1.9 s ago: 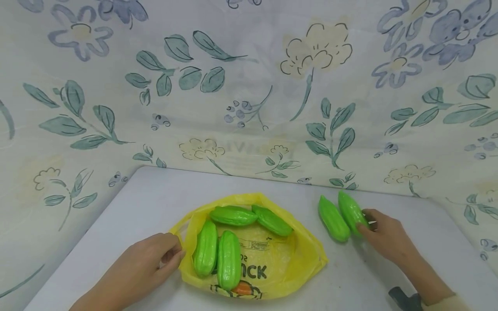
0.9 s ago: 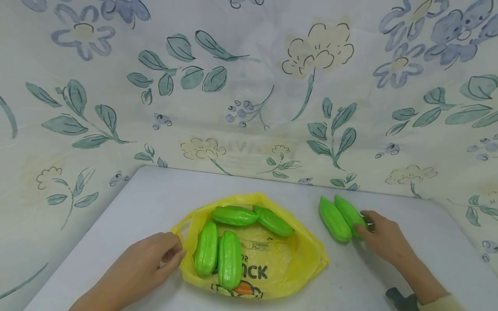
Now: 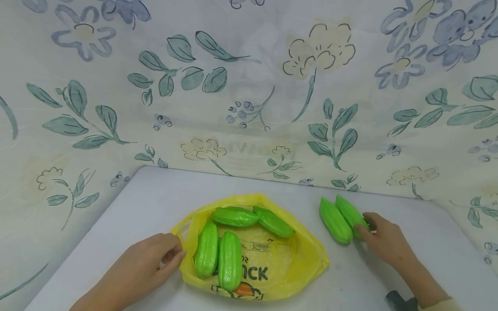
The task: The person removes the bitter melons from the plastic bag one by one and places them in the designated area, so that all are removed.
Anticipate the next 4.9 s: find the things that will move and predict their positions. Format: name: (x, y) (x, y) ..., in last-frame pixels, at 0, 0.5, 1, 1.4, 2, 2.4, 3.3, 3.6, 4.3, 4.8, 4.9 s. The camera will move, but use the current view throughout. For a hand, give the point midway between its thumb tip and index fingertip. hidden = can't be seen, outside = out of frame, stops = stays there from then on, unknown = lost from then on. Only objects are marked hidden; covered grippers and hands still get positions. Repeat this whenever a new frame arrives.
right hand: (345, 217) (344, 213) (336, 209) (322, 213) (291, 233) (258, 247) (219, 269) (219, 268) (221, 271) (229, 267) (229, 266)

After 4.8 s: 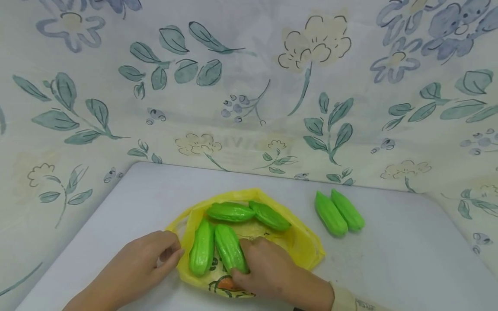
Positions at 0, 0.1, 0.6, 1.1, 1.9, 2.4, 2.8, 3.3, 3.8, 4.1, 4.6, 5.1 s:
green bitter melon: (230, 250) (230, 250) (231, 249) (233, 250) (234, 250) (235, 251) (235, 251) (239, 249) (245, 247) (253, 243) (270, 233) (281, 227)
right hand: (225, 262) (225, 261) (226, 261) (226, 261) (228, 263) (229, 263) (230, 263) (233, 256) (239, 250) (243, 245) (263, 238) (273, 233)

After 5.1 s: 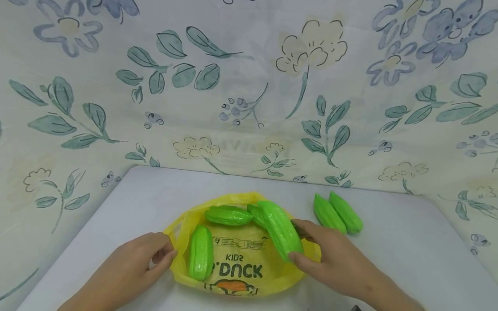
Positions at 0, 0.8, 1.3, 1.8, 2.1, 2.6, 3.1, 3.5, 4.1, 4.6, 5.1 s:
green bitter melon: (280, 230) (298, 229) (317, 223) (332, 216) (340, 212) (349, 210) (358, 206) (364, 205) stops
right hand: (272, 236) (288, 235) (308, 228) (322, 221) (329, 218) (338, 218) (348, 214) (355, 212) (359, 210) stops

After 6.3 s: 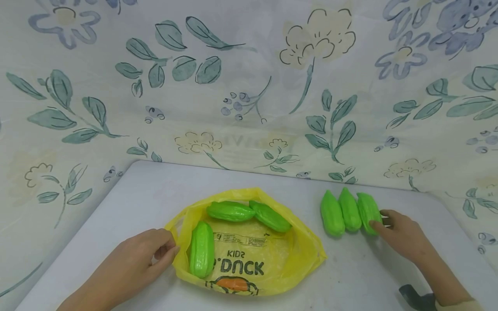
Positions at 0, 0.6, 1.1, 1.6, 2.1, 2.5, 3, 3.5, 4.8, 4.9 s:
right hand: (361, 214) (360, 213) (359, 215) (360, 214) (359, 209) (344, 209) (328, 216) (305, 224) (254, 247) (254, 246)

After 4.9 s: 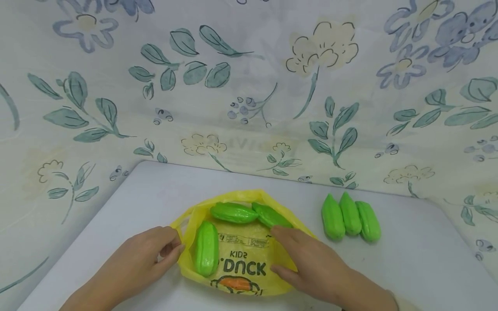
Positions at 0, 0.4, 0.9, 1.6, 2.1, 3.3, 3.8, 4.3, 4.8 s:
green bitter melon: (272, 217) (272, 217) (268, 216) (264, 218) (263, 218) (269, 224) (269, 225) (275, 230) (290, 235)
right hand: (258, 246) (263, 238) (263, 223) (262, 228) (262, 229) (266, 236) (267, 237) (273, 241) (285, 248)

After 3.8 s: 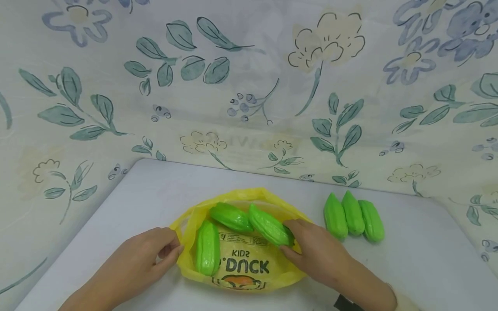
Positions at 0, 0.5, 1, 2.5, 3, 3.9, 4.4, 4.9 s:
green bitter melon: (270, 225) (276, 230) (291, 236) (346, 256) (361, 262) (390, 267) (392, 270) (393, 272)
right hand: (268, 237) (274, 241) (286, 249) (338, 270) (351, 277) (381, 284) unknown

